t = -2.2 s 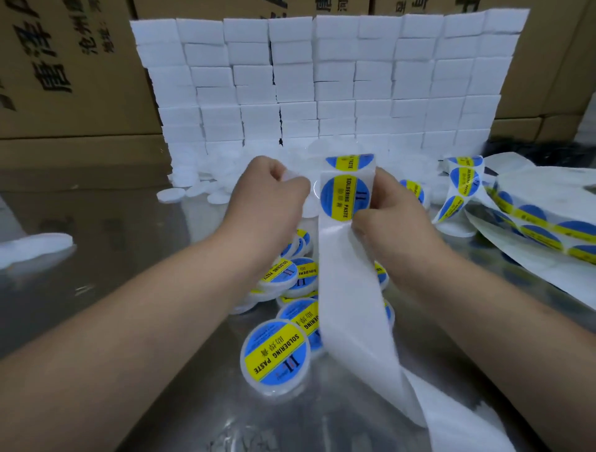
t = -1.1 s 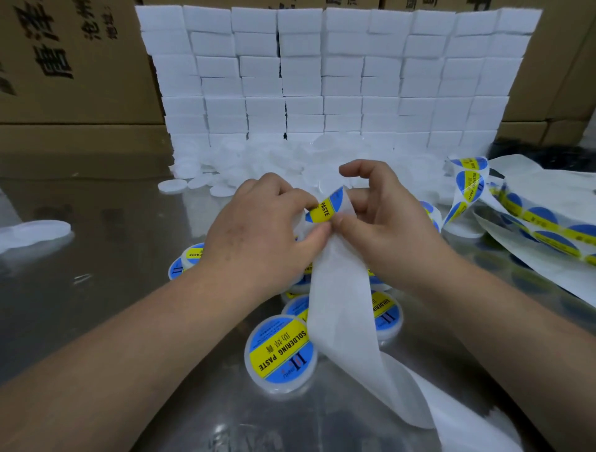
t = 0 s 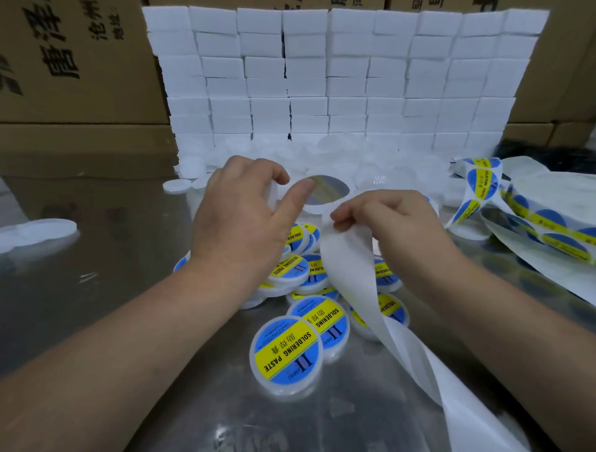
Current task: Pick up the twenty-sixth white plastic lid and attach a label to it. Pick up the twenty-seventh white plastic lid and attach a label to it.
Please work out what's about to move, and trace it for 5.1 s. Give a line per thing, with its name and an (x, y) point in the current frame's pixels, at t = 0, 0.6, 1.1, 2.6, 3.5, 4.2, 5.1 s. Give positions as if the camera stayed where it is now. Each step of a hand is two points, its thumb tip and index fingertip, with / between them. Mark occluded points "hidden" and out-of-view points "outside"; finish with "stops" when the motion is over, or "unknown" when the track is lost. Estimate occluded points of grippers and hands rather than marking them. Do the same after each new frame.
label backing strip: (350, 256) (383, 249) (346, 269) (363, 261) (381, 283) (331, 237) (398, 237)
white plastic lid: (272, 193) (243, 176) (287, 197) (272, 171) (279, 229) hidden hidden
round blue and yellow label: (323, 190) (361, 177) (304, 209) (272, 171) (281, 229) hidden hidden
left hand: (311, 174)/(291, 178) (254, 156)/(265, 145) (285, 162)/(313, 160) (288, 143)/(289, 124) (256, 200)/(259, 203) (317, 172)/(332, 173) (291, 154)/(311, 174)
right hand: (346, 210)/(326, 223) (366, 175)/(362, 181) (320, 216)/(308, 209) (350, 180)/(340, 212) (334, 208)/(329, 212) (328, 235)/(325, 173) (392, 192)/(382, 158)

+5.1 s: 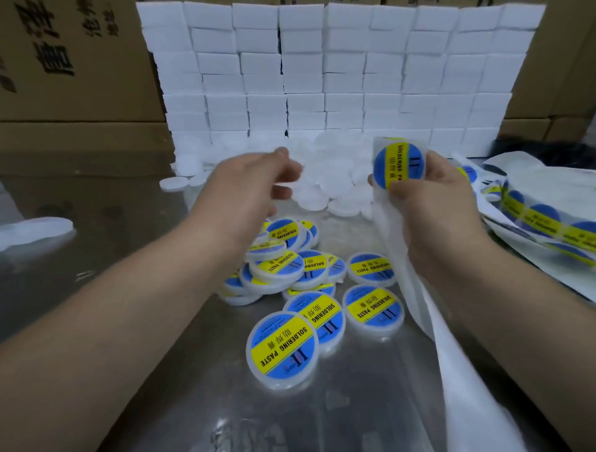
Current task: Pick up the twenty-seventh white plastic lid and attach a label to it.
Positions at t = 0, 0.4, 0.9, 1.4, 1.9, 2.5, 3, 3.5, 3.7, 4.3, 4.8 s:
label backing strip: (393, 233) (385, 227) (378, 231) (354, 249) (352, 248) (350, 231) (354, 244) (401, 234) (364, 248) (351, 261) (352, 264)
white plastic lid: hidden hidden hidden (293, 166) (301, 218) (279, 203) (255, 188) (251, 180) (243, 166) (290, 200) (296, 202)
round blue and yellow label: (399, 166) (389, 171) (385, 174) (340, 191) (327, 199) (265, 143) (322, 183) (388, 153) (322, 193) (297, 205) (300, 205)
left hand: (286, 151)/(306, 171) (295, 179)/(315, 167) (312, 139)/(308, 147) (314, 153)/(308, 168) (335, 210)/(331, 179) (246, 132)/(245, 188) (311, 167)/(263, 188) (274, 172)/(255, 153) (259, 140)/(249, 114) (295, 166)/(320, 156) (321, 190)/(325, 159)
right hand: (387, 188)/(377, 154) (390, 201)/(367, 154) (381, 198)/(365, 159) (344, 219)/(318, 200) (323, 208)/(321, 213) (363, 200)/(366, 138) (352, 196)/(323, 215) (401, 150)/(391, 161) (337, 189)/(335, 204) (319, 215)/(306, 216) (321, 214)/(307, 220)

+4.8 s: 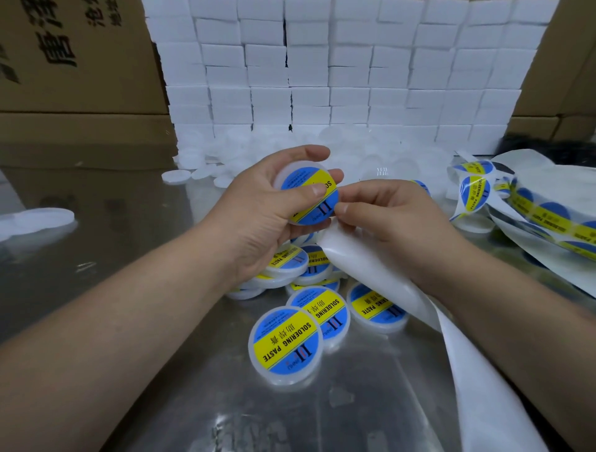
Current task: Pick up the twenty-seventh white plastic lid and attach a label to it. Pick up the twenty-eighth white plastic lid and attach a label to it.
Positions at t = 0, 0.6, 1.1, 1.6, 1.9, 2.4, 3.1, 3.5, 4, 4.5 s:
label backing strip: (359, 259) (355, 252) (363, 265) (370, 241) (367, 232) (341, 224) (363, 234) (390, 227) (384, 224) (361, 228)
white plastic lid: (304, 191) (302, 184) (320, 204) (302, 228) (351, 234) stops
round blue and yellow label: (308, 195) (304, 185) (321, 204) (302, 227) (352, 233) stops
round blue and yellow label: hidden hidden hidden hidden hidden (308, 147) (364, 170) (398, 158) (393, 159) (343, 166)
left hand: (328, 183)/(333, 149) (318, 166)/(327, 135) (325, 164)/(337, 178) (286, 181)/(272, 178) (335, 182)/(340, 154) (312, 139)/(329, 144) (291, 131)/(361, 150) (286, 154)/(304, 151) (297, 162)/(294, 167) (305, 143)/(318, 150)
right hand: (327, 207)/(313, 213) (335, 180)/(350, 227) (334, 192)/(344, 218) (345, 181)/(337, 189) (362, 200)/(339, 151) (358, 224)/(334, 157) (346, 180)/(342, 181) (410, 191)/(392, 176) (402, 183)/(386, 171) (350, 173)/(339, 175)

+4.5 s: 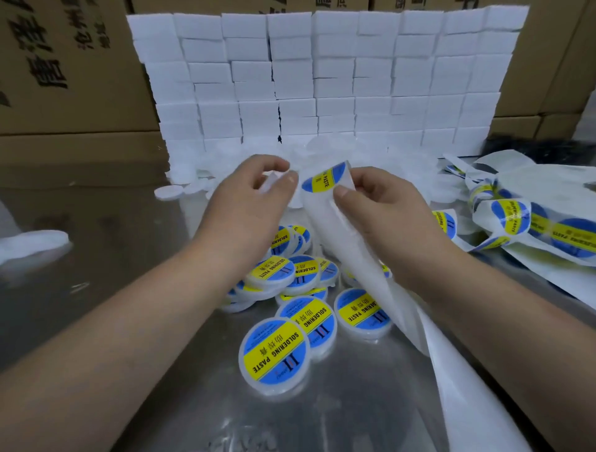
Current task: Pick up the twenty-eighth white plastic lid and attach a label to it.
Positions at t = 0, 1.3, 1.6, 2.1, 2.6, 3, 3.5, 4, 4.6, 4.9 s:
label backing strip: (345, 238) (358, 259) (357, 250) (362, 249) (339, 275) (341, 278) (343, 277) (340, 278) (340, 279) (345, 269)
white plastic lid: (272, 181) (242, 195) (252, 199) (237, 201) (269, 210) (276, 216) (277, 216) (279, 216) (278, 216) (257, 198)
round blue and yellow label: (324, 179) (296, 185) (318, 199) (322, 185) (280, 217) (280, 220) (281, 218) (280, 219) (280, 219) (259, 199)
left hand: (286, 160)/(298, 166) (278, 174)/(273, 176) (304, 192)/(279, 170) (234, 181)/(258, 169) (271, 174)/(294, 171) (293, 202)/(304, 179) (301, 211)/(305, 179) (305, 208)/(306, 180) (304, 207)/(308, 181) (270, 175)/(266, 152)
right hand: (332, 186)/(321, 188) (352, 203)/(323, 203) (340, 176)/(323, 208) (338, 183)/(331, 193) (306, 223)/(289, 225) (303, 221)/(289, 227) (308, 221)/(294, 226) (304, 222)/(291, 231) (296, 221)/(289, 231) (315, 197)/(317, 235)

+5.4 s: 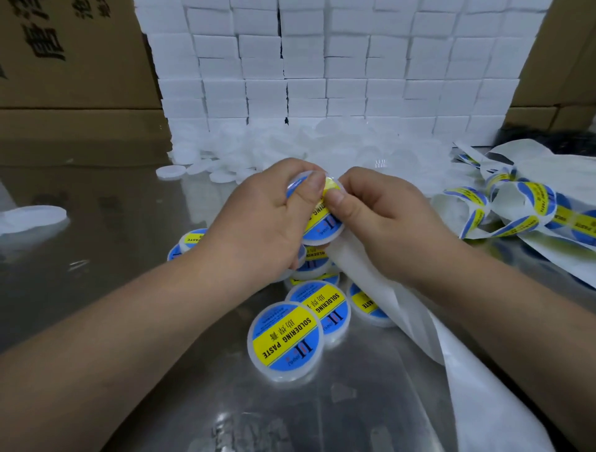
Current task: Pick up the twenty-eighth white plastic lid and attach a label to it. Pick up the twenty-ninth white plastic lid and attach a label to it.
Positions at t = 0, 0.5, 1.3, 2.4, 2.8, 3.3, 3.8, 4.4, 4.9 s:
label backing strip: (361, 268) (370, 246) (335, 242) (385, 215) (381, 213) (373, 218) (357, 223) (350, 240) (346, 218)
white plastic lid: (315, 209) (290, 219) (296, 244) stops
white plastic lid: hidden hidden hidden hidden hidden (290, 112) (291, 164) (292, 193) (269, 180)
round blue and yellow label: (315, 208) (291, 219) (296, 242) stops
round blue and yellow label: hidden hidden (312, 138) (383, 141) (379, 142) (367, 146) (337, 159) (323, 186) (238, 125)
left hand: (320, 165)/(334, 187) (293, 183)/(271, 215) (289, 149)/(311, 134) (276, 167)/(288, 150) (293, 178)/(296, 178) (283, 96)/(299, 102) (312, 157)/(319, 162) (329, 200)/(321, 179) (217, 109)/(232, 139)
right hand: (324, 189)/(332, 216) (352, 159)/(332, 189) (339, 218)/(322, 209) (391, 180)/(369, 166) (387, 181)/(363, 163) (380, 187)/(357, 172) (348, 187)/(343, 194) (330, 202)/(319, 208) (339, 190)/(331, 182)

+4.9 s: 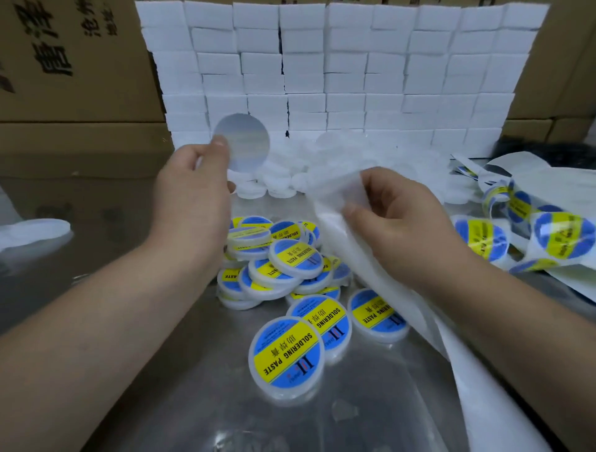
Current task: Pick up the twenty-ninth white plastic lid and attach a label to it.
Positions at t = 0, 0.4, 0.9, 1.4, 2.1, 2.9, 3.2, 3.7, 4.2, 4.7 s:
label backing strip: (346, 233) (388, 236) (373, 246) (384, 242) (350, 270) (348, 272) (349, 272) (348, 272) (371, 261) (358, 282)
white plastic lid: (271, 196) (251, 185) (269, 194) (250, 174) (286, 202) (290, 200) (290, 200) (290, 199) (285, 176) (318, 225)
round blue and yellow label: (241, 143) (300, 181) (343, 196) (346, 179) (299, 205) (294, 202) (295, 201) (293, 201) (287, 178) (319, 224)
left hand: (221, 128)/(235, 156) (280, 162)/(279, 185) (334, 199)/(301, 182) (260, 170)/(279, 156) (267, 156)/(309, 168) (311, 191)/(316, 158) (310, 191)/(315, 159) (313, 187)/(313, 158) (311, 163)/(309, 128) (316, 176)/(317, 218)
right hand: (339, 205)/(331, 198) (386, 188)/(378, 123) (346, 174)/(337, 210) (353, 176)/(349, 183) (319, 219)/(306, 204) (316, 225)/(294, 203) (316, 223)/(298, 199) (313, 221)/(301, 198) (333, 190)/(332, 213) (330, 199)/(344, 238)

